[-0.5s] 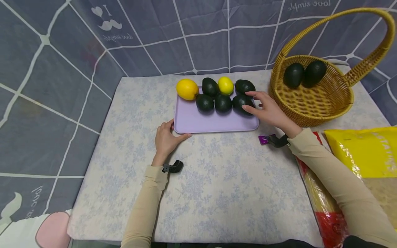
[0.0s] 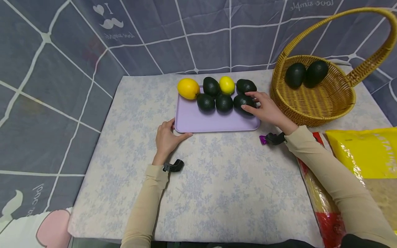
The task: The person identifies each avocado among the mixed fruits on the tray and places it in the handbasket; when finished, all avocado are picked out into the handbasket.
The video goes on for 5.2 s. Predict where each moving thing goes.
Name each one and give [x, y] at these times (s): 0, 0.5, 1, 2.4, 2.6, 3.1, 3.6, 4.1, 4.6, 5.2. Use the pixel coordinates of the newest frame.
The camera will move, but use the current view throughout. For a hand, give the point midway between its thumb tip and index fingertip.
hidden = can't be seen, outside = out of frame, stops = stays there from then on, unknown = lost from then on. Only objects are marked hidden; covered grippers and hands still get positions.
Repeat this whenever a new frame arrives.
dark green avocado: [245, 105] [245, 104] [244, 104] [245, 109] [246, 111] [247, 108] [250, 103] [256, 99] [268, 93] [282, 89]
right hand: [243, 101] [241, 100] [239, 100] [240, 108] [240, 109] [242, 106] [244, 99] [252, 94] [264, 86] [280, 83]

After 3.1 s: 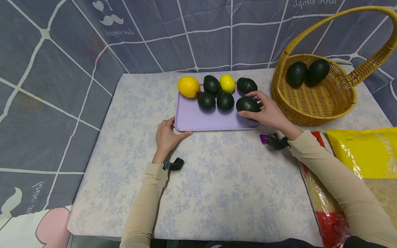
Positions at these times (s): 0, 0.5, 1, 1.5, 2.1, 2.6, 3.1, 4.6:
dark green avocado: [248, 107] [251, 102] [257, 98] [269, 92] [283, 88] [291, 87] [298, 81] [299, 73]
right hand: [242, 105] [245, 98] [253, 92] [265, 85] [281, 82] [290, 81] [298, 76] [296, 64]

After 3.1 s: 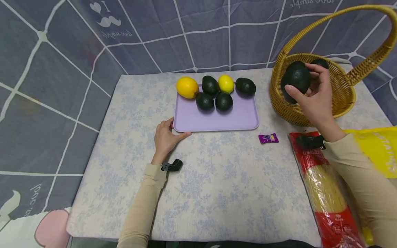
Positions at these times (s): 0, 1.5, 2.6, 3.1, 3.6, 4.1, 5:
dark green avocado: [296, 81] [297, 72] [292, 75] [290, 77] [287, 78] stops
right hand: [295, 76] [294, 64] [290, 71] [287, 71] [283, 73] [284, 73] [289, 75]

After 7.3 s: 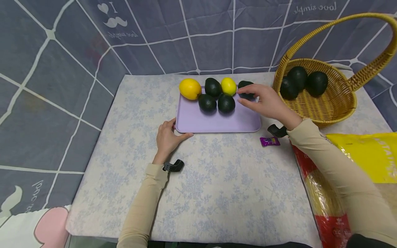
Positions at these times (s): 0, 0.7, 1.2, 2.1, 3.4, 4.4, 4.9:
dark green avocado: [226, 104] [226, 104] [226, 104] [226, 103] [252, 100] [323, 74] [325, 76]
right hand: [237, 96] [225, 102] [223, 102] [221, 103] [250, 94] [325, 65] [328, 70]

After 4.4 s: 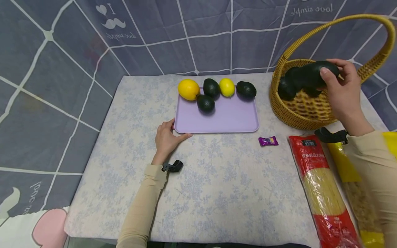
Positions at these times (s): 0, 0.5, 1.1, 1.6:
dark green avocado: [320, 74] [322, 76] [307, 94] hidden
right hand: [322, 66] [325, 70] [312, 84] unknown

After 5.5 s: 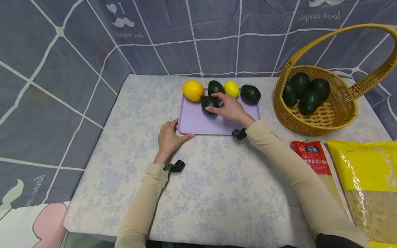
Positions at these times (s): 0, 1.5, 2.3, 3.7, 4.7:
dark green avocado: [210, 105] [215, 108] [243, 91] [347, 85] [339, 98]
right hand: [207, 102] [209, 106] [240, 86] [352, 79] [341, 93]

